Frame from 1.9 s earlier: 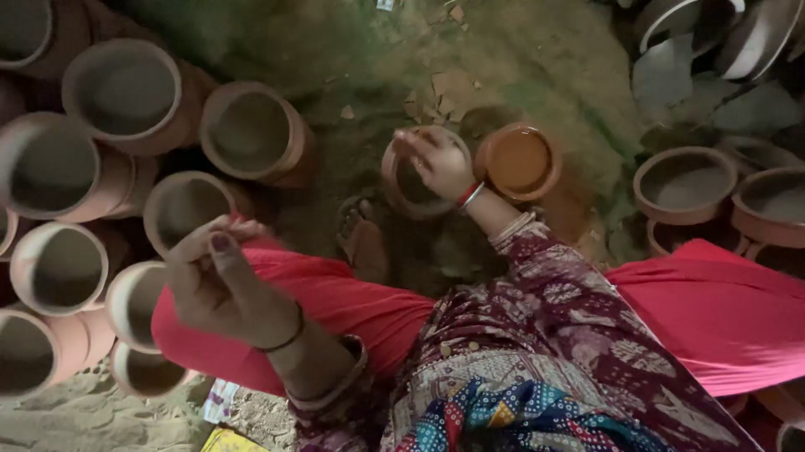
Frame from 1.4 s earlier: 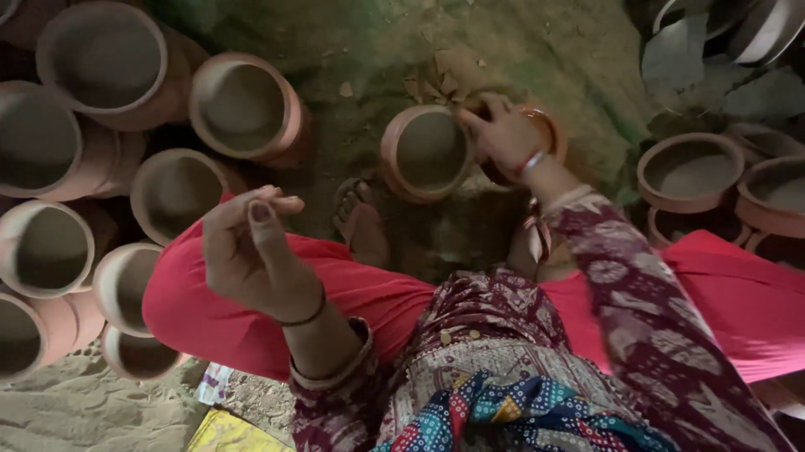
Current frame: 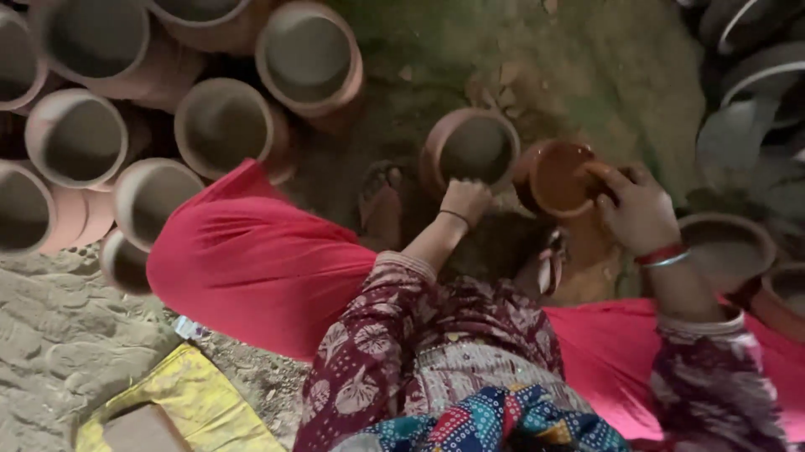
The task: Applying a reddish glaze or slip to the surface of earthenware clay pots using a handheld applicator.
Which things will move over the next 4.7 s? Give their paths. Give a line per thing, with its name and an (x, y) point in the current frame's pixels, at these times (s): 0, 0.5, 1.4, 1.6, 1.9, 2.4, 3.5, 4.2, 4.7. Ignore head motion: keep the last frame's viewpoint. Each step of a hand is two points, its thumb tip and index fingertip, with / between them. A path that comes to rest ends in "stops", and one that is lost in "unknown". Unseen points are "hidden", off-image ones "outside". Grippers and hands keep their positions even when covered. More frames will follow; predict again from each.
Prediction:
slip-soaked sponge applicator: (604, 176) (559, 180) (585, 159) (585, 163) (584, 165) (597, 170) (618, 144) (656, 159) (575, 147)
shallow round clay pot: (474, 151) (399, 22) outside outside outside outside stops
shallow round clay pot: hidden hidden hidden hidden hidden hidden outside (533, 129) (500, 139)
left hand: (481, 196)/(478, 197) (423, 96)/(417, 86) (212, 12)/outside outside/(206, 6) outside outside outside (477, 75)/(497, 76) (437, 112)/(465, 106)
right hand: (596, 200)/(584, 168) (557, 190)/(558, 166) (570, 165)/(588, 150) (573, 168)/(584, 147) (579, 171)/(581, 158) (588, 173)/(593, 162) (595, 153)/(631, 138) (629, 170)/(664, 145) (570, 169)/(583, 137)

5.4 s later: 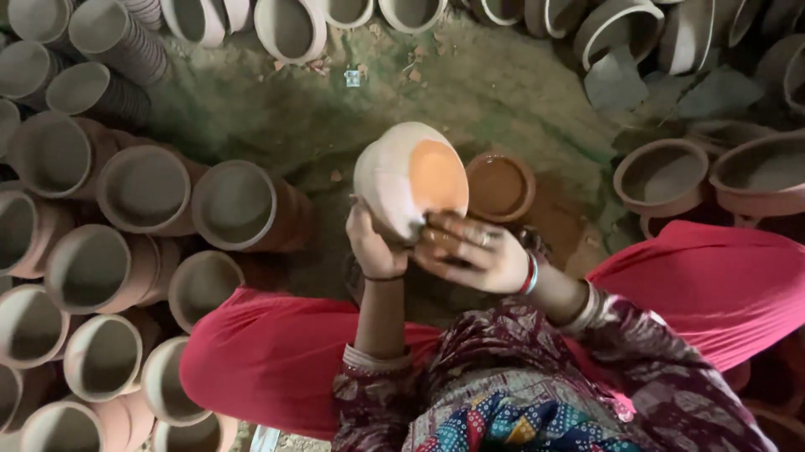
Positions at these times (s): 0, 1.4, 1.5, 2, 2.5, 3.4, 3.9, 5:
slip-soaked sponge applicator: (439, 239) (506, 161) (490, 161) (500, 171) (445, 189) (461, 143) (476, 157) (482, 190)
shallow round clay pot: (411, 182) (454, 183) (446, 178) (423, 167) (407, 159) (420, 145) (434, 158) (416, 167)
left hand: (358, 198)/(377, 180) (424, 187)/(434, 199) (423, 177)/(436, 181) (363, 180)/(385, 162) (351, 187)/(417, 152) (442, 167)/(437, 132) (441, 184)/(433, 137) (375, 183)/(392, 146)
right hand: (448, 259)/(421, 255) (497, 163)/(492, 141) (475, 173)/(479, 143) (498, 186)/(500, 165) (458, 209)/(434, 188) (469, 158)/(456, 139) (485, 177)/(468, 151) (471, 209)/(466, 190)

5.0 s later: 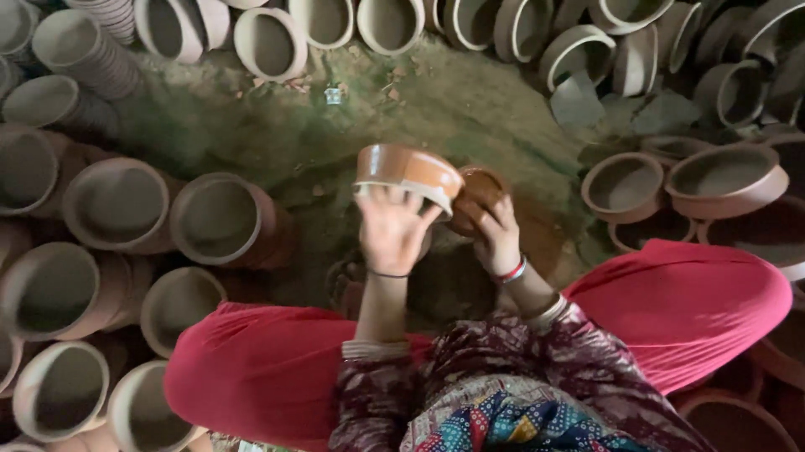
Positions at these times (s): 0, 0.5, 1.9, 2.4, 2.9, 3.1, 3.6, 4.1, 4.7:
slip-soaked sponge applicator: (472, 202) (459, 197) (459, 207) (368, 228) (413, 180) (377, 228) (369, 232) (457, 232) (527, 185)
shallow round clay pot: (407, 180) (401, 180) (399, 215) (399, 215) (399, 215) (399, 215) (399, 215) (399, 215) (417, 205)
left hand: (368, 194)/(384, 159) (385, 205)/(388, 165) (443, 191)/(442, 181) (539, 283)/(548, 267) (556, 294)/(565, 279) (561, 297)/(570, 283) (565, 300)/(572, 280) (497, 264)/(488, 268) (446, 225)/(431, 216)
right hand: (461, 220)/(457, 201) (451, 210)/(442, 195) (449, 213)/(452, 207) (378, 235)/(358, 216) (424, 186)/(406, 176) (393, 225)/(374, 217) (385, 239)/(361, 227) (465, 234)/(451, 225) (531, 194)/(524, 172)

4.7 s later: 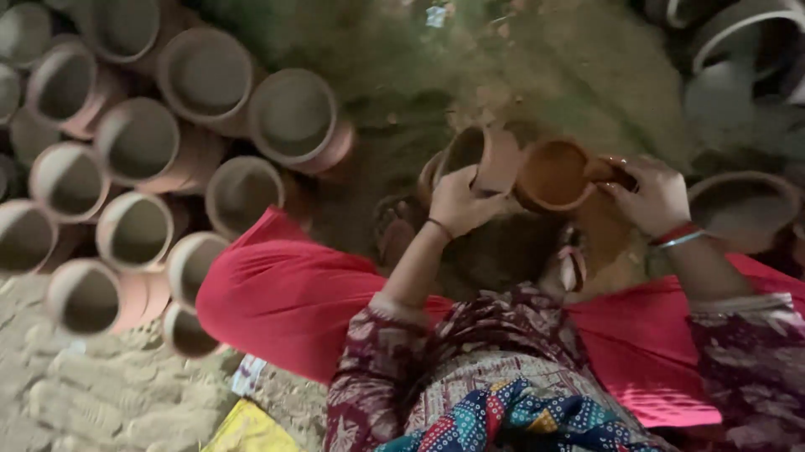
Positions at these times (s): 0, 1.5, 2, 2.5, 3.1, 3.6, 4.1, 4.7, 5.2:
slip-soaked sponge applicator: (606, 173) (557, 162) (567, 160) (592, 153) (556, 139) (560, 148) (557, 153) (557, 145) hidden
shallow round clay pot: (478, 163) (207, 201) stops
shallow round clay pot: hidden hidden hidden hidden hidden outside outside outside (704, 99)
left hand: (504, 194)/(490, 180) (258, 228)/(245, 224) (247, 192)/(217, 175) (340, 61)/(329, 16) (476, 58)/(486, 38) outside outside outside (582, 165)/(588, 159)
right hand: (606, 184)/(607, 157) (545, 168)/(552, 153) (566, 161)/(565, 151) (579, 169)/(587, 135) (553, 167)/(551, 137) (562, 173)/(547, 144) (557, 175)/(544, 150) (546, 186)/(549, 143) (556, 172)/(563, 139)

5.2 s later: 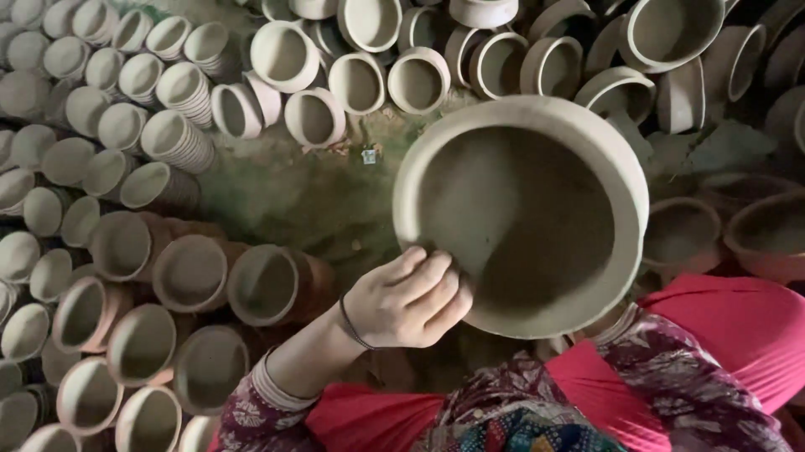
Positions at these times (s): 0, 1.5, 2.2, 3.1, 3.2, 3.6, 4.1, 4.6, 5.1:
slip-soaked sponge applicator: hidden (457, 250) (485, 262) (466, 268) (497, 267) (440, 303) (455, 290) (452, 340) (454, 305)
shallow round clay pot: (519, 216) (426, 285) (434, 280) (427, 292) (442, 279) (426, 295) (429, 290) (441, 298) (410, 274)
left hand: (456, 287)/(458, 282) (380, 290)/(405, 282) (395, 287)/(406, 300) (394, 278)/(413, 288) (406, 293)/(406, 308) (398, 275)/(411, 295) (404, 278)/(410, 299) (374, 278)/(447, 276) (384, 286)/(430, 250)
right hand: (504, 257)/(498, 228) (464, 270)/(450, 254) (473, 273)/(474, 254) (462, 285)/(454, 265) (489, 265)/(476, 244) (456, 318)/(428, 305) (472, 303)/(451, 281) (473, 358)/(446, 346) (465, 319)/(445, 302)

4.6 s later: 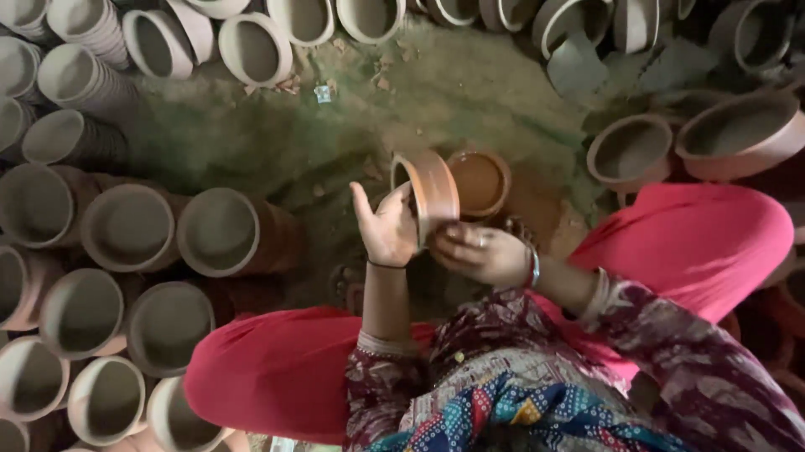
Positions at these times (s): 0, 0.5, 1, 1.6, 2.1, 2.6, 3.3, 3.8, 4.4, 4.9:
slip-soaked sponge applicator: (440, 237) (440, 202) (445, 201) (444, 204) (404, 197) (397, 192) (443, 222) (447, 174) (397, 249) (378, 174)
shallow round clay pot: (425, 198) (391, 179) (388, 179) (391, 202) (371, 212) (368, 210) (384, 214) (398, 204) stops
left hand: (354, 183)/(430, 174) (365, 190)/(410, 154) (340, 194)/(363, 154) (357, 218)/(377, 182) (377, 228)/(367, 200) (394, 228)/(381, 200) (344, 200)/(371, 178) (412, 191)/(402, 178) (474, 252)/(466, 223) (495, 256)/(489, 228)
right hand: (462, 253)/(435, 242) (451, 217)/(431, 198) (442, 213)/(430, 197) (438, 219)/(424, 204) (410, 218)/(391, 203) (406, 213)/(384, 195) (434, 226)/(428, 216) (447, 180)/(445, 161) (416, 253)/(397, 253) (394, 188)/(374, 184)

